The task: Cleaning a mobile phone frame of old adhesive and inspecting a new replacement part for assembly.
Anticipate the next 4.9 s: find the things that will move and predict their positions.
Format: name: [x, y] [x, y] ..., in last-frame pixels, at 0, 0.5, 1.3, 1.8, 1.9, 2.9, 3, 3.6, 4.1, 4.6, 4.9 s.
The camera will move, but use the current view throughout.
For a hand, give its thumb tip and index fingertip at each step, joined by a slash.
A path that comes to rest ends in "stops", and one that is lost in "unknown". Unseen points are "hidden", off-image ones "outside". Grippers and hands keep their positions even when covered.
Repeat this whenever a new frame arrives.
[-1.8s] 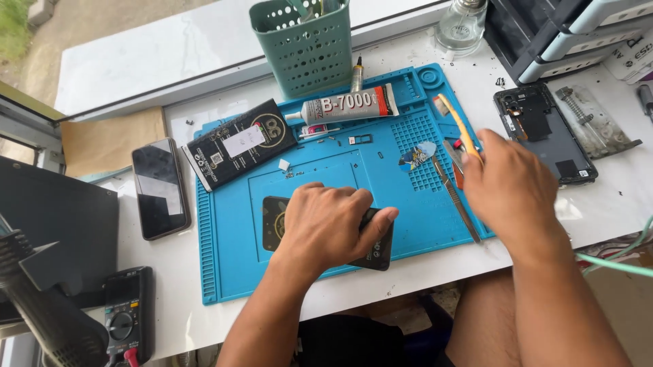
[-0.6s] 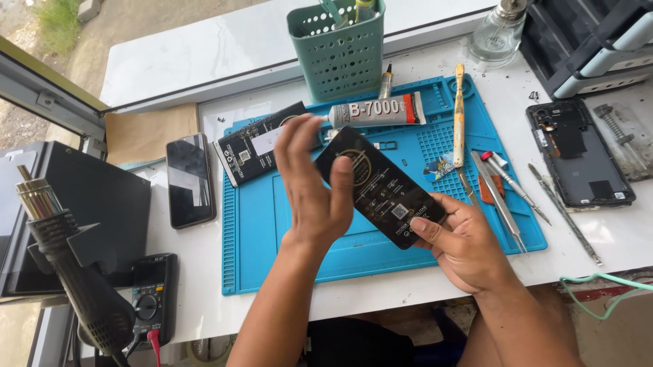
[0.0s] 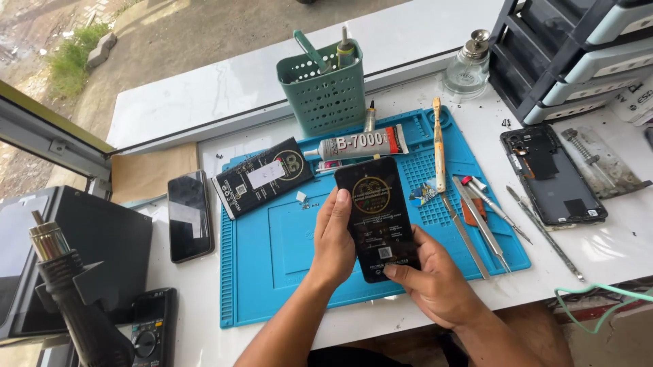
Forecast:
black replacement phone screen with gold logo: [377, 219] [384, 228] [394, 234] [404, 245] [405, 248] [399, 244] [402, 240] [419, 230] stops
left hand: [344, 191]/[371, 185] [353, 194]/[374, 193] [362, 198]/[384, 198] [373, 204]/[392, 218] [375, 205]/[392, 220] [371, 205]/[390, 220] [374, 205]/[392, 220] [398, 229]/[407, 206] [397, 231]/[405, 207] stops
right hand: [386, 266]/[384, 230] [411, 235]/[377, 230] [431, 225]/[385, 221] [441, 233]/[386, 234] [441, 235]/[382, 238] [438, 234]/[380, 234] [442, 233]/[385, 232] [443, 236]/[401, 229] [440, 241]/[410, 220] [437, 243]/[413, 226] [437, 242]/[413, 228]

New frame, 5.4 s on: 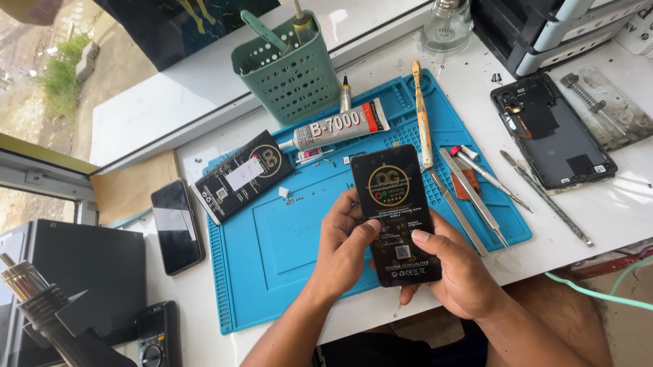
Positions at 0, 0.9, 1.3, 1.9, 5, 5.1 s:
right hand: [414, 233]/[391, 209] [413, 235]/[389, 207] [412, 234]/[389, 205] [414, 235]/[392, 204] [544, 175]/[564, 146] [539, 177]/[563, 148]

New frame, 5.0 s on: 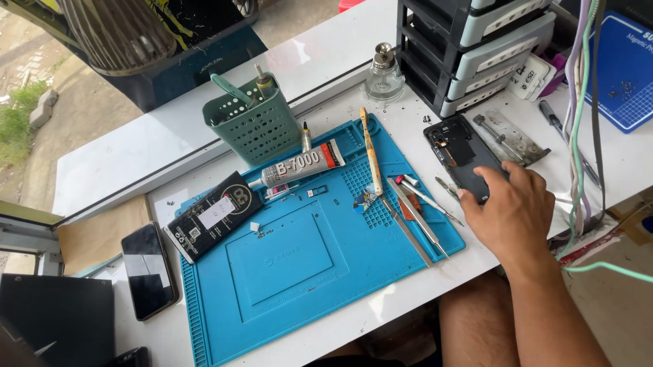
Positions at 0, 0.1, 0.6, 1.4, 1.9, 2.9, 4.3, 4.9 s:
black plastic phone mid-frame: [465, 156] [464, 155] [457, 172] [344, 215] [345, 218] [364, 226] [370, 228] [374, 228]
right hand: [467, 194]/[479, 171] [465, 196]/[479, 172] [466, 198]/[488, 186] [372, 294]/[408, 246] [368, 261]/[365, 250] [368, 265]/[373, 269] [396, 250]/[390, 267] [366, 264]/[370, 276]

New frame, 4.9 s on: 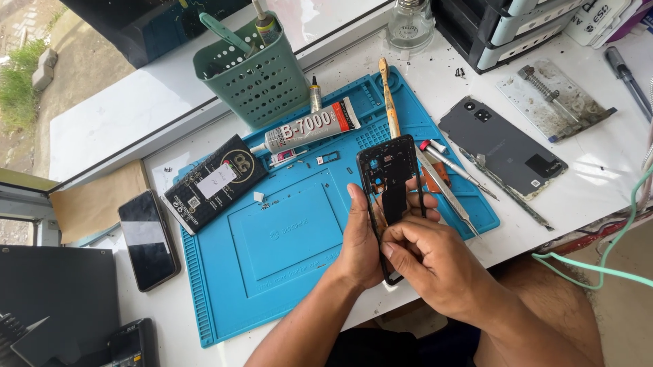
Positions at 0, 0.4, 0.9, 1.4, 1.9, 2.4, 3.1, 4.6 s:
black plastic phone mid-frame: [395, 204] [392, 205] [393, 198] [391, 206] [370, 194] [367, 194] [345, 224] [342, 238]
thin worn metal scraper tool: [505, 189] [505, 189] [505, 189] [505, 189] [505, 189] [505, 189] [505, 189] [376, 286]
left hand: [346, 185]/[421, 182] [344, 186]/[418, 181] [343, 190]/[418, 182] [338, 185]/[421, 180] [311, 177]/[400, 162] [310, 174]/[393, 160] [261, 187]/[337, 153] [282, 181]/[365, 175]
right hand: [384, 245]/[388, 258] [383, 245]/[385, 258] [388, 244]/[391, 254] [408, 236]/[407, 250] [408, 258]/[429, 276] [425, 244]/[421, 218] [454, 224]/[435, 209] [392, 296]/[372, 274]

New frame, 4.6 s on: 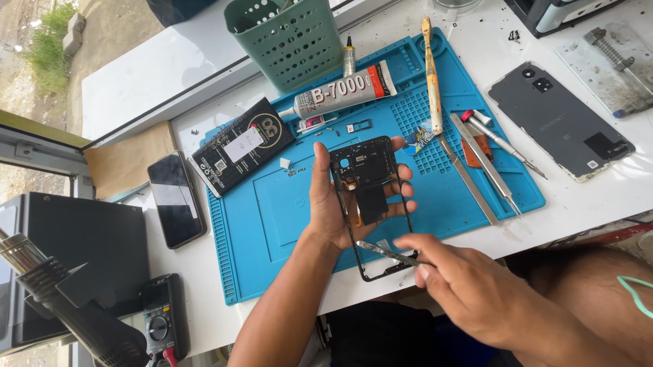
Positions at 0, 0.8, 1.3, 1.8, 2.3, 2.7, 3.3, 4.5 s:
thin worn metal scraper tool: [403, 259] [371, 248] [366, 243] [367, 239] [365, 241] [366, 246] [362, 236] [363, 243]
left hand: [315, 145]/[403, 143] [323, 144]/[409, 147] [325, 144]/[407, 148] [323, 144]/[403, 147] [324, 145]/[404, 148] [323, 143]/[403, 148] [325, 145]/[404, 148] [311, 141]/[389, 139]
right hand: [420, 270]/[399, 247] [419, 274]/[376, 240] [415, 273]/[375, 235] [412, 268]/[375, 230] [413, 267]/[373, 234] [408, 273]/[373, 238] [398, 267]/[368, 226] [399, 275]/[370, 235]

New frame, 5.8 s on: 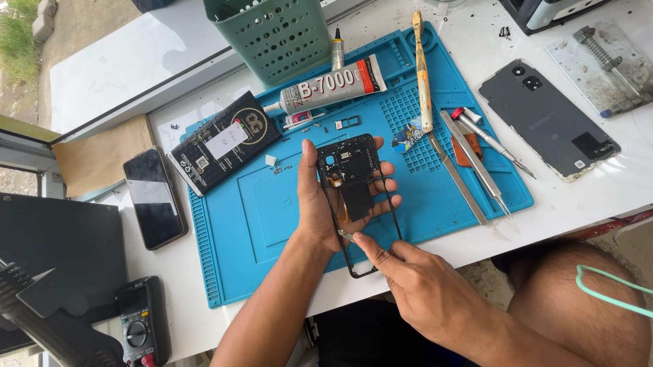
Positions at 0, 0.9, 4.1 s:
black plastic phone mid-frame: [359, 204] [362, 202] [589, 97]
thin worn metal scraper tool: [350, 238] [352, 240] [606, 116]
left hand: [304, 142]/[383, 141] [300, 142]/[377, 137] outside
right hand: [386, 273]/[357, 231] [392, 277]/[359, 234] [556, 165]/[633, 93]

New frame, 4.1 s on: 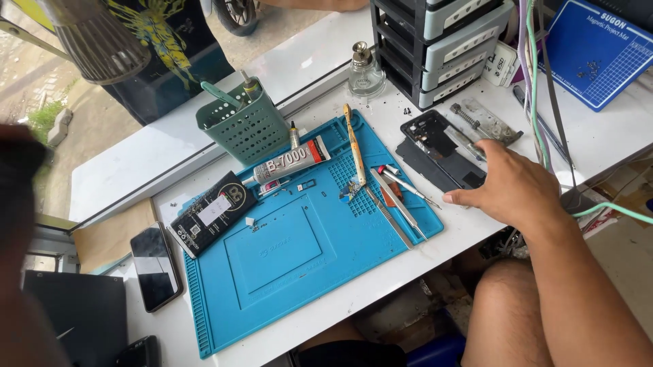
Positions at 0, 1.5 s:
black plastic phone mid-frame: [444, 151] [413, 160]
left hand: [38, 147]/[37, 140] [279, 212]/[341, 189]
right hand: [446, 197]/[483, 143] [342, 220]/[315, 225]

